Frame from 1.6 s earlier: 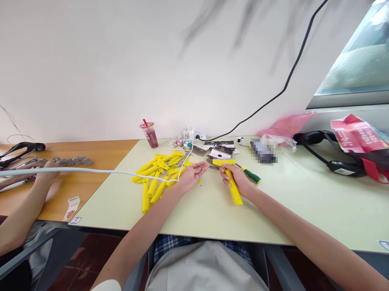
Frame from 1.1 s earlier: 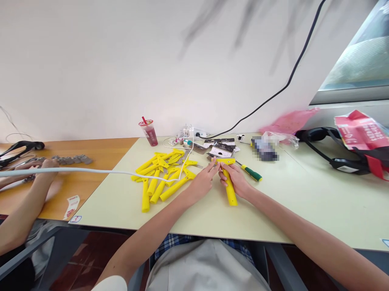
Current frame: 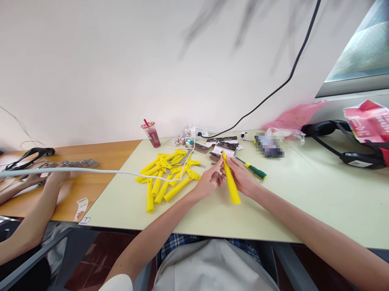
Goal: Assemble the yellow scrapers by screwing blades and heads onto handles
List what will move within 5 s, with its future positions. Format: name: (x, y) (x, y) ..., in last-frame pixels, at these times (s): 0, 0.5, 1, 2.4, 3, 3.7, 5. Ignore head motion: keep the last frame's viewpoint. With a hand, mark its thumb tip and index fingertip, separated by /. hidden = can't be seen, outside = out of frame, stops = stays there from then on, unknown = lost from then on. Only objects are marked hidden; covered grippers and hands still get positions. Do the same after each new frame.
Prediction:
yellow scraper with blade: (230, 178) (228, 177) (229, 179) (230, 180) (228, 188) (226, 189) (229, 184)
left hand: (224, 175)/(226, 158) (221, 176)/(221, 161) (218, 175)/(217, 165) (209, 159)/(211, 157) (218, 166)/(214, 171) (218, 166)/(216, 168) (215, 165)/(215, 164)
right hand: (224, 157)/(224, 162) (224, 158)/(225, 159) (222, 160)/(226, 160) (221, 164)/(223, 160) (215, 171)/(218, 168) (216, 171)/(219, 167) (220, 167)/(223, 164)

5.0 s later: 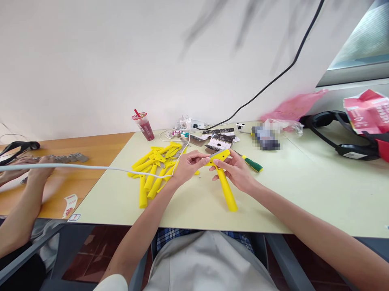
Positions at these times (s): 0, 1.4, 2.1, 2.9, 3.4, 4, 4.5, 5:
left hand: (210, 159)/(210, 158) (210, 160)/(207, 163) (211, 160)/(205, 164) (195, 164)/(197, 151) (195, 156)/(197, 148) (202, 150)/(201, 155) (205, 153)/(201, 156) (209, 157)/(206, 160)

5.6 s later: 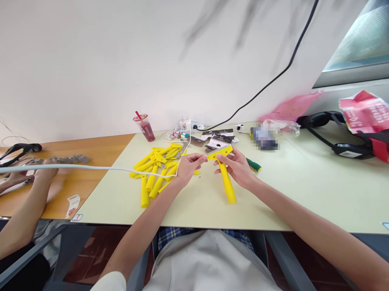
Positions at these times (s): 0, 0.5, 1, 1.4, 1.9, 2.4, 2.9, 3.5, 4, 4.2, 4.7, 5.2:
yellow scraper with blade: (226, 173) (226, 172) (226, 172) (226, 172) (226, 173) (224, 176) (224, 179) (223, 181) (225, 180) (225, 181) (226, 179) (225, 188)
left hand: (209, 156)/(207, 159) (210, 155)/(208, 159) (210, 155)/(209, 160) (211, 155)/(209, 161) (207, 153)/(207, 156) (212, 159)/(209, 159) (216, 164)/(211, 164) (214, 169)/(207, 162) (212, 164)/(212, 160) (213, 165)/(213, 160) (199, 163)/(202, 151) (205, 156)/(206, 147)
right hand: (217, 157)/(221, 151) (219, 156)/(221, 150) (219, 155)/(222, 151) (218, 155)/(222, 151) (218, 155)/(222, 151) (214, 159)/(218, 155) (212, 162)/(217, 160) (210, 165)/(214, 161) (211, 163)/(215, 160) (211, 163)/(215, 160) (212, 162)/(216, 159) (206, 173)/(209, 169)

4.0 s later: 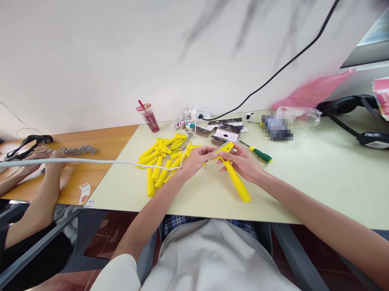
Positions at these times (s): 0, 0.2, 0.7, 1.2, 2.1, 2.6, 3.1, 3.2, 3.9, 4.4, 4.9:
yellow scraper with blade: (233, 171) (233, 172) (234, 171) (233, 179) (233, 182) (233, 181) (233, 180) stops
left hand: (220, 155)/(219, 151) (220, 155)/(220, 151) (205, 153)/(208, 141) (212, 146)/(213, 137) (223, 160)/(218, 159) (220, 158)/(219, 159) (218, 159)/(216, 160) (218, 159)/(216, 160) (220, 161)/(217, 161) (222, 162)/(215, 156) (220, 157)/(215, 151)
right hand: (218, 153)/(222, 150) (219, 153)/(222, 150) (219, 153)/(223, 150) (213, 164)/(216, 160) (211, 168)/(213, 161) (212, 166)/(213, 160) (212, 167)/(215, 162) (212, 167)/(214, 161) (211, 168)/(215, 163) (211, 167)/(217, 163) (211, 166)/(220, 160)

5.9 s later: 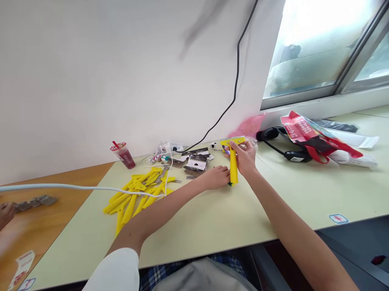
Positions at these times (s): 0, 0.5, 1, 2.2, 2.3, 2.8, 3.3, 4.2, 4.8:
yellow scraper with blade: (233, 160) (218, 174) (204, 202) stops
green and yellow screwdriver: (227, 181) (174, 164) (164, 178) (168, 188) (168, 188) (167, 189) (165, 191) stops
left hand: (226, 178)/(229, 181) (179, 165)/(175, 159) (169, 175)/(169, 168) (180, 187)/(178, 168) (180, 187)/(179, 170) (180, 187)/(175, 172) (179, 188)/(177, 174) (176, 186)/(175, 172) (173, 186)/(175, 172)
right hand: (230, 140)/(240, 143) (207, 157)/(218, 156) (185, 191)/(194, 186) (185, 194)/(192, 187) (185, 194)/(192, 188) (185, 194)/(194, 187) (185, 192)/(196, 186) stops

